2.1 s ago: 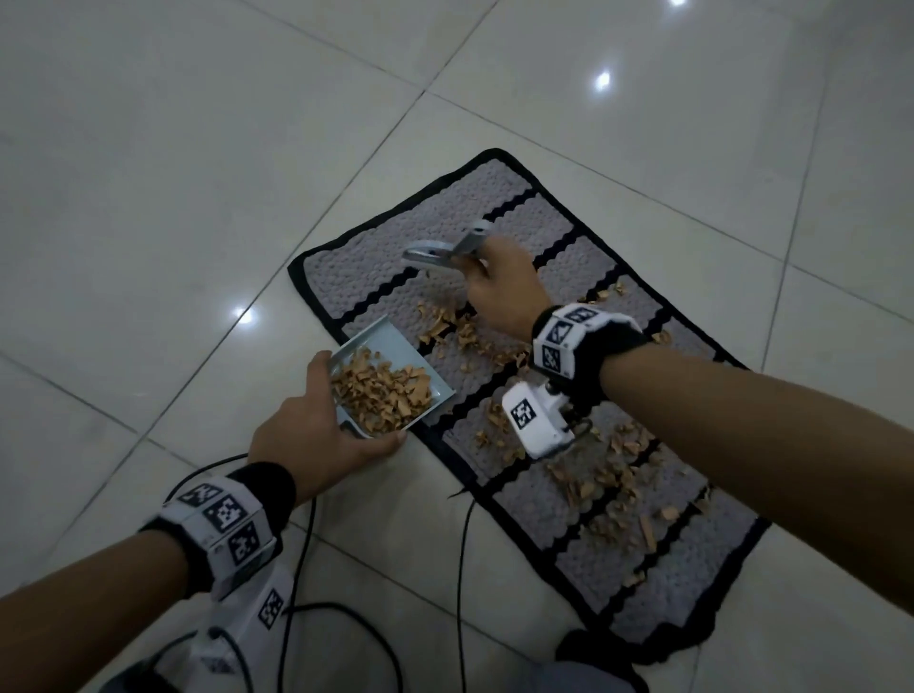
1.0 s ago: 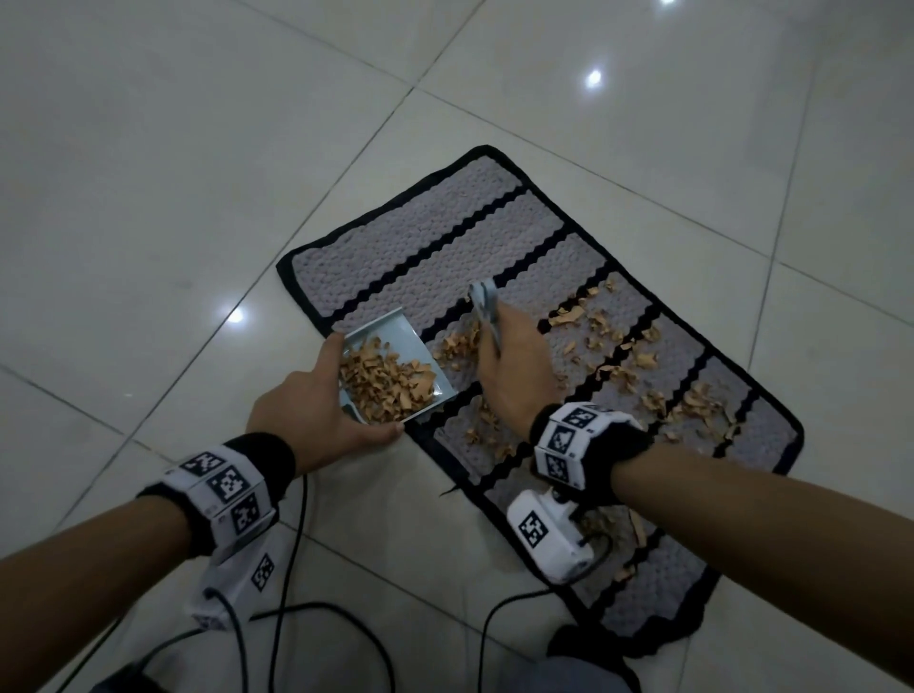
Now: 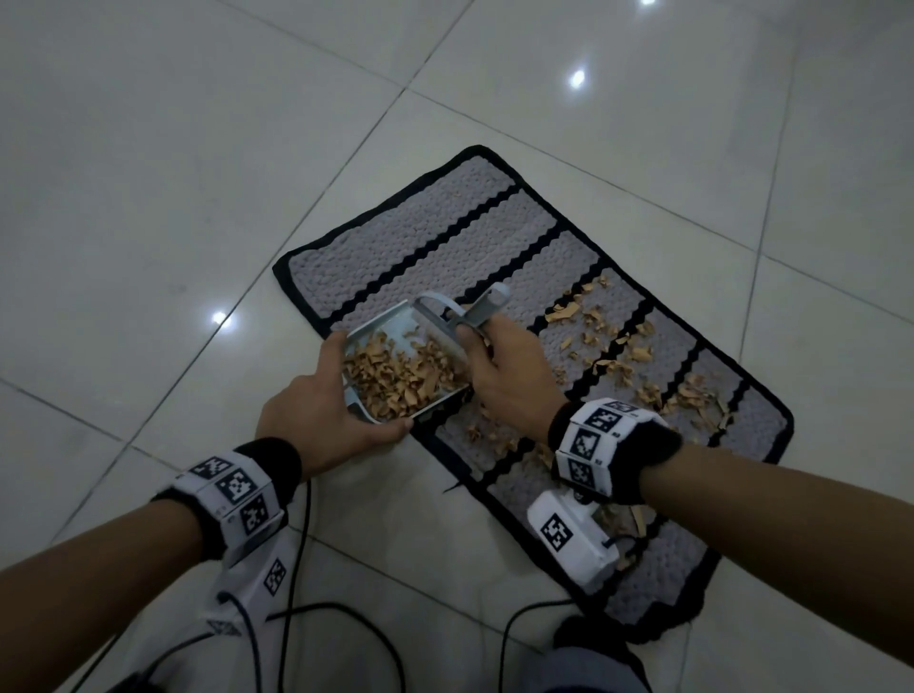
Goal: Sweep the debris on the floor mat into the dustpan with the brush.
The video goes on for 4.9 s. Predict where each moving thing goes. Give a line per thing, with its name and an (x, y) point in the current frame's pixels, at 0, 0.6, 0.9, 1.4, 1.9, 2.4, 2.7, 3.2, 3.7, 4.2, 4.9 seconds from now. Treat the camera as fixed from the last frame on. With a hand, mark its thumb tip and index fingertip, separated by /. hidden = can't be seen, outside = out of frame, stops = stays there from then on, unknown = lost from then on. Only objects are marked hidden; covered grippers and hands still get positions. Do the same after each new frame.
light blue dustpan: (401, 364) (393, 385) (383, 411) (384, 445) (395, 442) (396, 442) (396, 442) (401, 439) (412, 438) (421, 436) (447, 426)
small blue hand brush: (460, 320) (537, 315) (520, 304) (440, 314) (510, 367) (447, 318) (500, 379) (512, 432) (534, 408) (542, 393) (631, 274)
left hand: (412, 422)/(349, 328) (404, 448)/(347, 345) (397, 476)/(332, 376) (402, 509)/(326, 407) (413, 505)/(341, 405) (410, 503)/(336, 403) (410, 504)/(339, 404) (417, 501)/(344, 400) (429, 498)/(356, 398) (437, 496)/(364, 398) (465, 486)/(387, 389)
right hand: (462, 327)/(459, 335) (547, 314)/(548, 342) (536, 310)/(525, 311) (466, 321)/(448, 310) (522, 361)/(505, 358) (462, 334)/(459, 332) (520, 382)/(495, 370) (523, 436)/(528, 443) (539, 404)/(540, 414) (547, 389)/(555, 402) (643, 285)/(635, 279)

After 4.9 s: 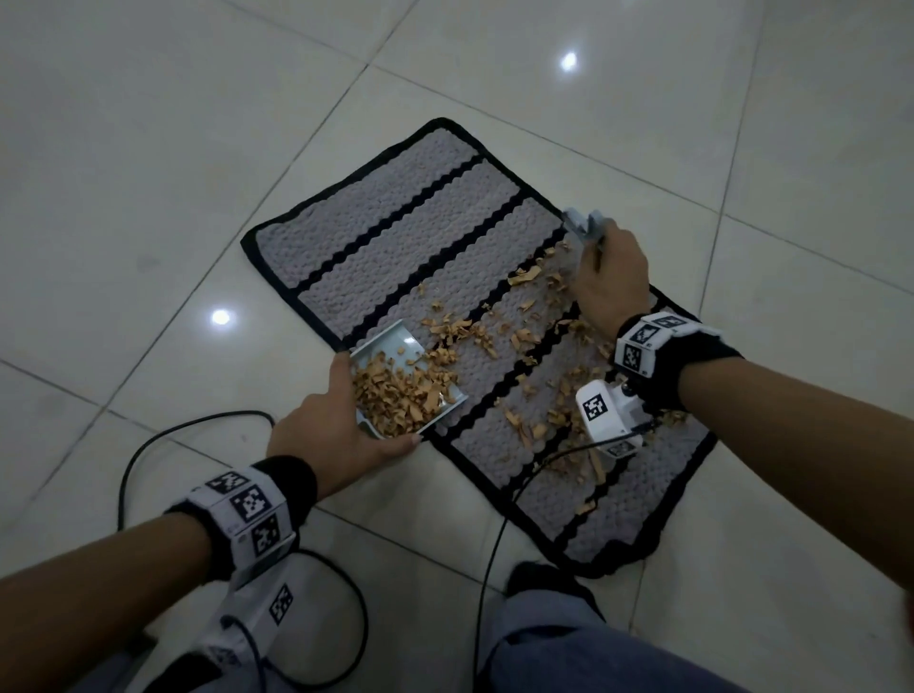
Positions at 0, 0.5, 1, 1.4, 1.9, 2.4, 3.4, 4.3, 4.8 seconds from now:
small blue hand brush: (583, 231) (539, 270) (587, 225) (582, 232) (601, 228) (544, 264) (464, 287) (510, 259) (476, 316)
right hand: (593, 241)/(588, 237) (556, 286)/(547, 289) (577, 223)/(579, 231) (590, 239)/(584, 235) (606, 234)/(598, 227) (554, 271)/(546, 276) (481, 302)/(473, 306) (522, 261)/(512, 257) (489, 318)/(478, 317)

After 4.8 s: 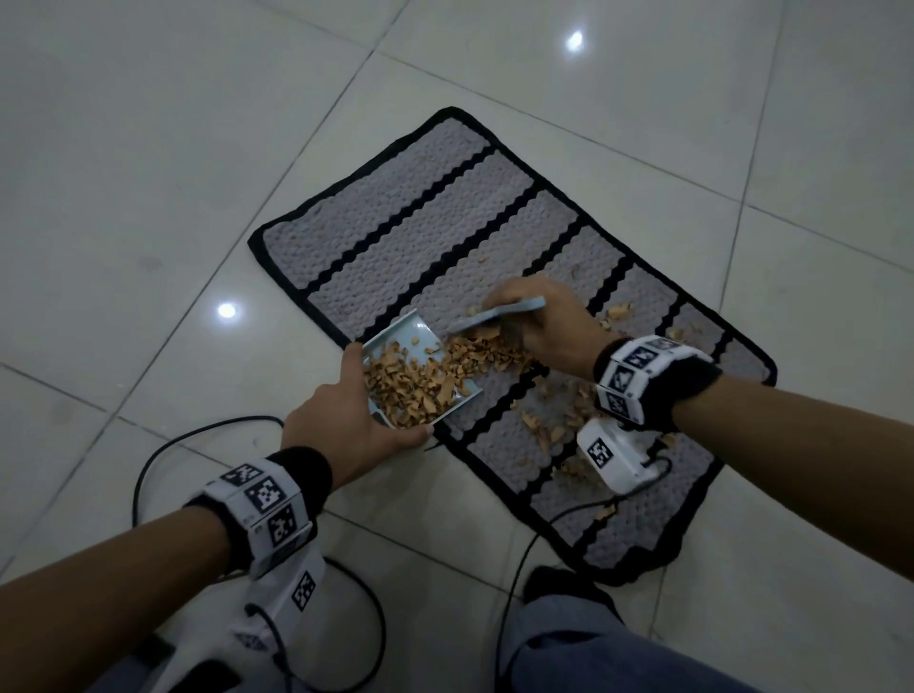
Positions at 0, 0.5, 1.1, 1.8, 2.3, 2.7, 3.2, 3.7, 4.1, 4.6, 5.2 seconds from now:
light blue dustpan: (416, 373) (418, 366) (420, 362) (420, 357) (413, 357) (429, 357) (440, 358) (430, 361) (419, 354) (421, 356) (437, 367)
small blue hand brush: (490, 316) (512, 232) (554, 272) (473, 307) (438, 342) (473, 304) (488, 305) (528, 279) (541, 306) (520, 335) (566, 273)
left hand: (434, 425)/(362, 345) (435, 417)/(365, 333) (436, 413)/(367, 326) (434, 414)/(367, 323) (441, 413)/(380, 327) (450, 415)/(391, 327) (449, 415)/(389, 321) (441, 416)/(383, 320) (419, 411)/(384, 304) (422, 413)/(385, 307) (444, 420)/(389, 327)
right hand: (503, 318)/(492, 317) (530, 242)/(523, 240) (571, 285)/(560, 294) (481, 330)/(477, 309) (449, 359)/(438, 336) (476, 311)/(469, 318) (494, 306)/(492, 320) (541, 289)/(528, 276) (556, 309)/(544, 322) (536, 332)/(533, 342) (573, 287)/(561, 276)

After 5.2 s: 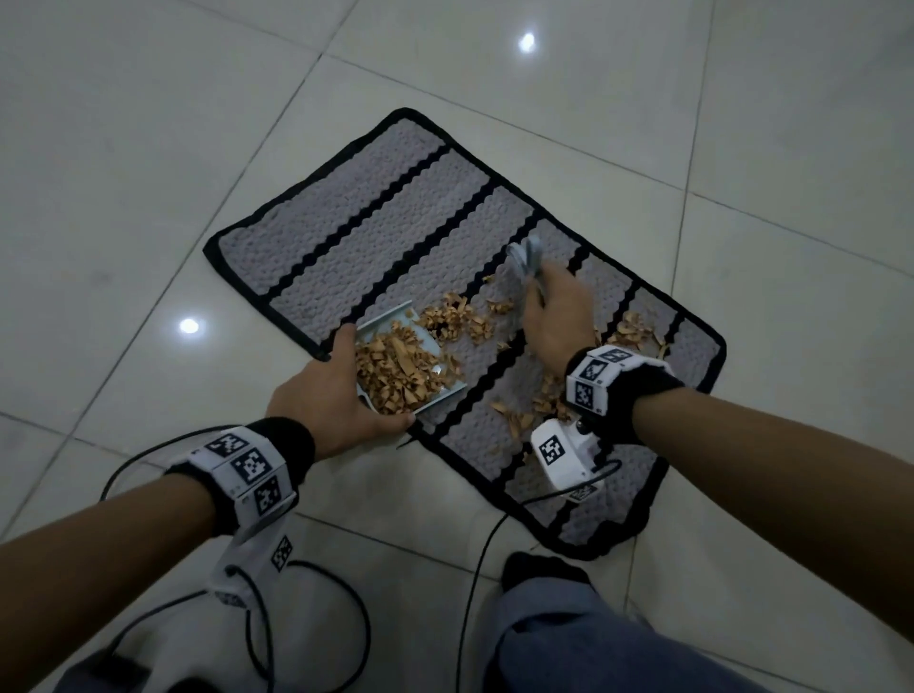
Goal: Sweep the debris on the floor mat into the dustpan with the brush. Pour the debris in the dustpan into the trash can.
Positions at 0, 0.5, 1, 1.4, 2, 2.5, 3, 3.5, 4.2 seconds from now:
light blue dustpan: (406, 363) (417, 355) (435, 342) (469, 350) (573, 285) outside outside outside outside
small blue hand brush: (526, 264) (458, 305) (482, 295) (527, 304) (662, 229) outside outside outside outside
left hand: (415, 415)/(355, 327) (434, 410)/(363, 325) (452, 404)/(392, 310) (481, 414)/(430, 311) (592, 363)/(533, 226) outside/(867, 183) outside outside outside
right hand: (532, 277)/(521, 268) (476, 313)/(464, 316) (485, 301)/(479, 314) (529, 312)/(527, 335) (674, 237)/(651, 242) outside outside outside outside

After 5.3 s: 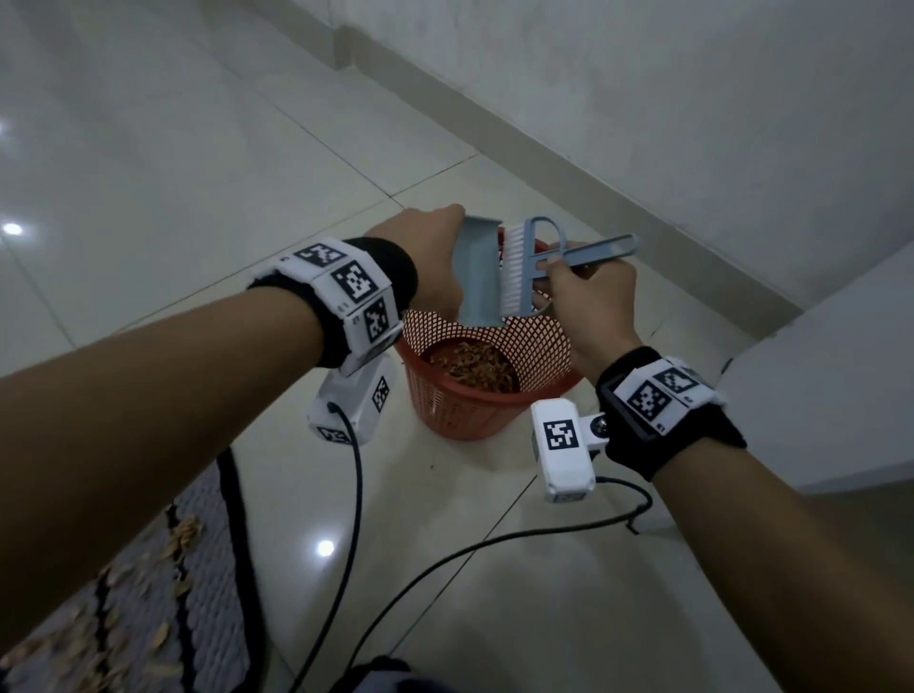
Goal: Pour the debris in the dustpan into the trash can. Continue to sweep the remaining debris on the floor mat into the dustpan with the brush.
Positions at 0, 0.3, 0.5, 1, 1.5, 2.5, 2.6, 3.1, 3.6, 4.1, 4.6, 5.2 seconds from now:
light blue dustpan: (478, 272) (456, 261) (377, 220) outside outside outside outside outside outside outside outside outside
small blue hand brush: (546, 261) (512, 255) (444, 215) (18, 342) outside outside outside outside outside outside outside outside
left hand: (458, 312)/(454, 230) (443, 306)/(432, 217) (366, 269)/(345, 151) outside outside outside outside outside outside outside outside outside
right hand: (547, 259)/(540, 258) (511, 248)/(504, 250) (447, 211)/(441, 211) (16, 337)/(7, 335) outside outside outside outside outside outside outside outside

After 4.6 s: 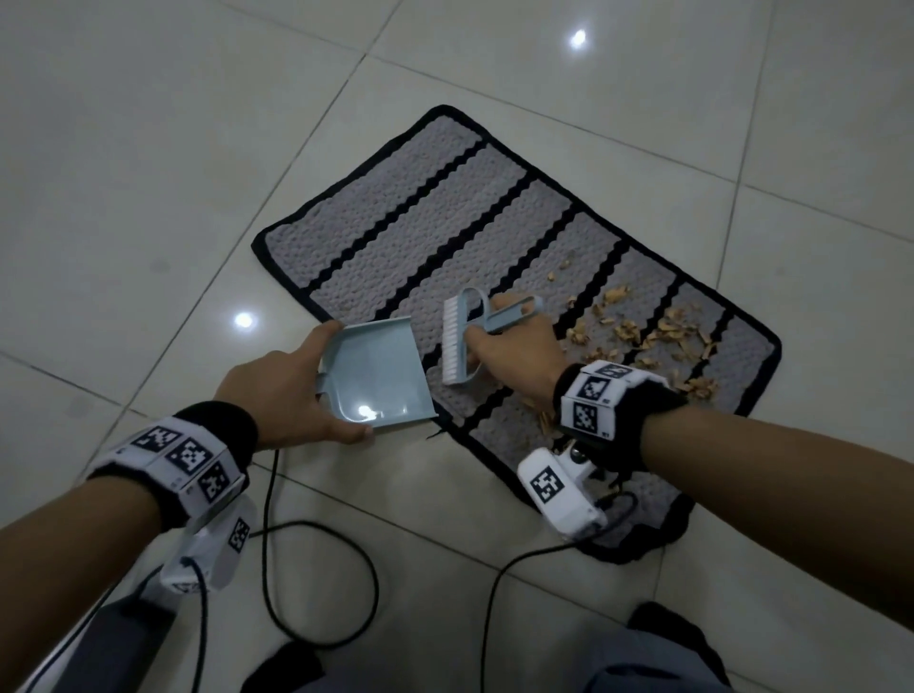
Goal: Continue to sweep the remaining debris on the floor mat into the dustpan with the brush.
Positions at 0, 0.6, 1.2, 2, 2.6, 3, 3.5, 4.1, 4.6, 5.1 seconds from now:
light blue dustpan: (377, 373) (408, 368) (408, 375) (444, 369) (471, 358) stops
small blue hand brush: (478, 330) (512, 337) (489, 334) (585, 324) (578, 280) (601, 295) (596, 347) (594, 352) (569, 299) (597, 328)
left hand: (376, 430)/(338, 320) (403, 425)/(368, 315) (403, 430)/(372, 322) (442, 426)/(408, 310) (468, 410)/(434, 305) (469, 413)/(434, 304) (471, 414)/(432, 303) stops
right hand: (476, 329)/(492, 339) (508, 331)/(527, 350) (486, 330)/(505, 343) (581, 321)/(607, 335) (596, 290)/(577, 287) (606, 297)/(588, 295) (612, 348)/(587, 349) (613, 351)/(591, 355) (588, 303)/(564, 306) (597, 337)/(588, 337)

